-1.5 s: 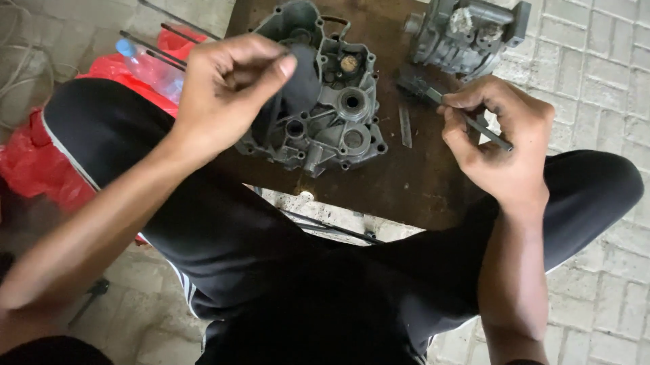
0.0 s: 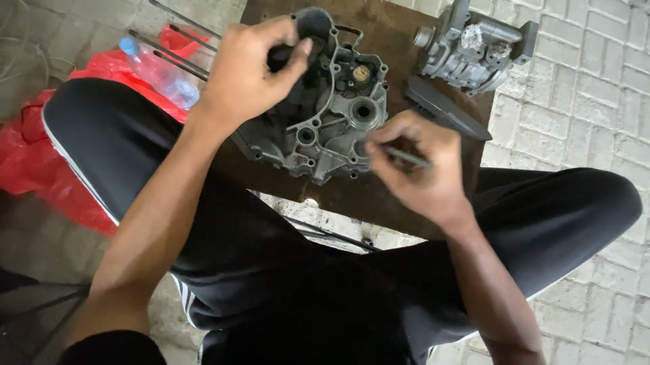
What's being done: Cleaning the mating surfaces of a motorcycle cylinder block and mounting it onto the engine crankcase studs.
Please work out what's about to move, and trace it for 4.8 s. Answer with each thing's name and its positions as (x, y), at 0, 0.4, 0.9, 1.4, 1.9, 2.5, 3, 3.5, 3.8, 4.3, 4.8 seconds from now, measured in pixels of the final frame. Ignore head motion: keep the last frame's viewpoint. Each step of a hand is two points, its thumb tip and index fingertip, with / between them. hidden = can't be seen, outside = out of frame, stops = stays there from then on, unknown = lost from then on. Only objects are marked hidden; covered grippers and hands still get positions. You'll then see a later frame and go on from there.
thin metal scraper tool: (400, 154) (360, 169) (388, 114) (370, 91) (352, 118) (348, 114) (341, 130) (365, 106) (359, 102) (361, 119) (358, 124)
left hand: (305, 41)/(289, 56) (312, 55)/(288, 64) (312, 57)/(284, 67) (313, 64)/(287, 70) (317, 66)/(290, 71) (316, 70)/(291, 68) (316, 69)/(287, 72) (314, 71)/(291, 68) (314, 70)/(291, 69) stops
right hand: (366, 145)/(375, 145) (338, 161)/(350, 168) (356, 124)/(360, 128) (338, 110)/(345, 115) (327, 123)/(342, 138) (323, 122)/(327, 123) (330, 131)/(324, 137) (346, 105)/(349, 117) (346, 105)/(353, 116) (340, 118)/(350, 128) (326, 131)/(333, 142)

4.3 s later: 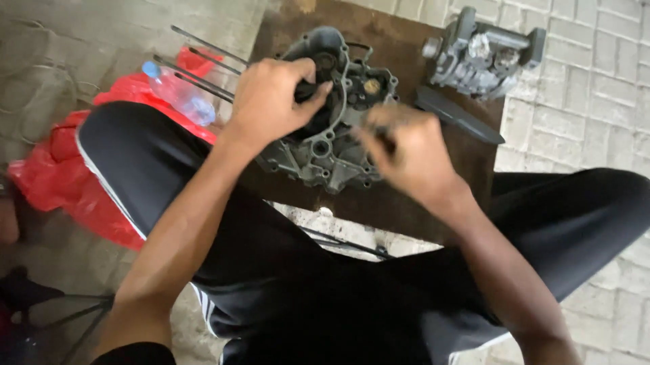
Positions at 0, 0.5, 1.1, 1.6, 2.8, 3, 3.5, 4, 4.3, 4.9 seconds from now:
black cloth rag: (312, 105) (311, 105) (313, 110) (316, 118) (316, 118) (316, 118) (316, 118) (316, 118) (318, 107) (253, 106)
thin metal scraper tool: (374, 130) (372, 135) (390, 141) (385, 131) (372, 134) (381, 126) (390, 123) (481, 86) (479, 104) (450, 112)
left hand: (327, 85)/(310, 88) (327, 85)/(306, 89) (397, 120)/(381, 147) (424, 281)/(462, 288) (334, 70)/(317, 80) (335, 74)/(317, 80) (335, 70)/(318, 77) (319, 46)/(304, 58) (340, 114)/(324, 98) (207, 2)/(197, 11)
right hand: (353, 129)/(364, 138) (340, 142)/(347, 152) (364, 149)/(369, 149) (358, 133)/(367, 142) (344, 138)/(354, 150) (349, 132)/(361, 138) (362, 126)/(371, 141) (440, 79)/(440, 93) (446, 83)/(443, 86) (424, 101)/(419, 100)

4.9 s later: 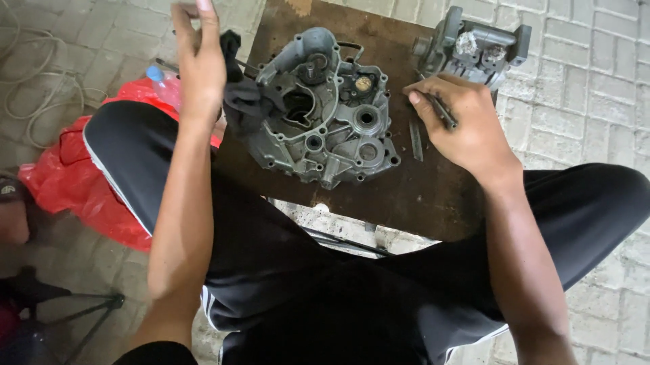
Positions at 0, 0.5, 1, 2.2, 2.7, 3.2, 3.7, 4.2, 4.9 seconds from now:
grey metal engine crankcase with four long studs: (321, 107) (321, 107) (319, 105) (385, 120) (389, 107) (391, 103) (386, 93) (421, 120) (429, 135)
black cloth rag: (247, 99) (229, 112) (233, 112) hidden (311, 115) (310, 59) (296, 74) (333, 126) (361, 178)
thin metal scraper tool: (437, 105) (437, 107) (428, 106) (464, 128) (480, 120) (481, 140) (475, 137) (512, 193) hidden
left hand: (205, 4)/(197, 14) (217, 58)/(180, 65) (223, 66)/(232, 44) unknown
right hand: (411, 96)/(407, 95) (410, 99)/(405, 96) (393, 104)/(394, 98) (437, 110)/(428, 107) (437, 85)/(436, 101) (444, 96)/(434, 107) (425, 128)/(430, 119) (494, 137)/(495, 184) (469, 148)/(464, 120)

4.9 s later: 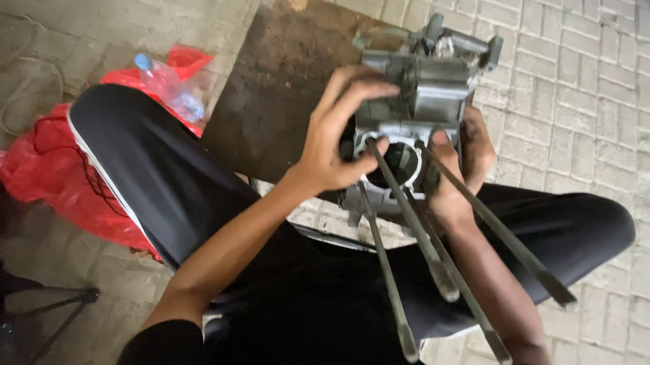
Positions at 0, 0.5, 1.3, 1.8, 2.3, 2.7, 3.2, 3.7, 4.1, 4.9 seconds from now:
grey metal engine crankcase with four long studs: (408, 127) (401, 120) (406, 115) (405, 111) (405, 109) (406, 106) (403, 106) (400, 111) stops
black cloth rag: (347, 145) (337, 132) (340, 124) (339, 121) (339, 117) (336, 115) (308, 117) (280, 185) (287, 190) (283, 185)
left hand: (387, 142)/(395, 95) (378, 128)/(382, 86) (390, 117)/(386, 80) (384, 114)/(373, 64) (385, 108)/(365, 58) (387, 119)/(346, 71) (348, 127)/(347, 134) (338, 169)/(376, 137) (342, 174)/(387, 136) (336, 160)/(360, 136)
right hand: (442, 134)/(439, 112) (427, 130)/(429, 111) (427, 111)/(433, 92) (429, 114)/(434, 93) (430, 110)/(436, 87) (432, 117)/(447, 99) (432, 104)/(442, 94) (429, 108)/(444, 99) stops

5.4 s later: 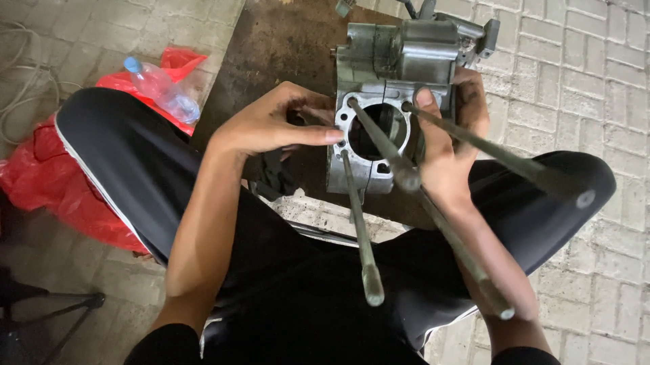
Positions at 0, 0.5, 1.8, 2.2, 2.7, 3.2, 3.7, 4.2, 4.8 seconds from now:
black cloth rag: (274, 174) (279, 174) (304, 160) stops
left hand: (344, 137)/(339, 141) (351, 138)/(326, 145) (353, 140)/(347, 136) (354, 141)/(346, 136) (352, 132)/(335, 135) (351, 131)/(340, 134) (351, 131)/(339, 134) (352, 131)/(336, 136) (351, 130)/(344, 134)
right hand: (423, 95)/(445, 99) (420, 95)/(436, 84) stops

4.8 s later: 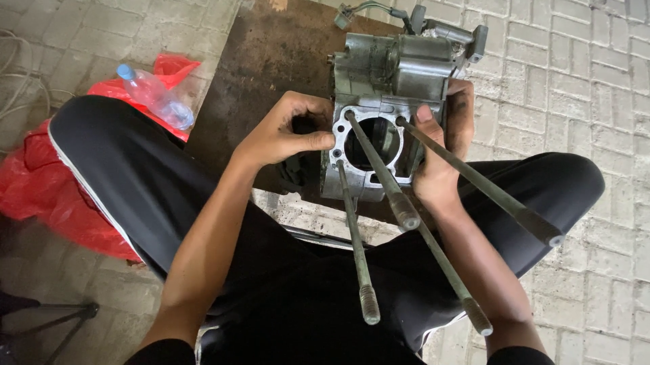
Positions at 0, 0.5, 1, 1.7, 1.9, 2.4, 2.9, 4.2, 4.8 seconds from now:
black cloth rag: (299, 168) (307, 167) (313, 134) (315, 133) (315, 129) (310, 122) (314, 123) (320, 129) (321, 129)
thin metal scraper tool: hidden hidden hidden hidden hidden (458, 118) (414, 95) (427, 86) (425, 89)
left hand: (346, 135)/(339, 138) (352, 118)/(332, 132) (343, 114)/(331, 139) (353, 118)/(331, 137) (357, 117)/(358, 120) (346, 105)/(325, 132) (350, 106)/(324, 131) (355, 109)/(327, 134) (354, 110)/(331, 132)
right hand: (418, 101)/(431, 91) (410, 106)/(433, 89) (396, 129)/(426, 97) (407, 145)/(431, 99) (409, 139)/(427, 96) (402, 114)/(451, 66) (366, 158)/(388, 100) (338, 170)/(399, 88) (343, 172)/(395, 102)

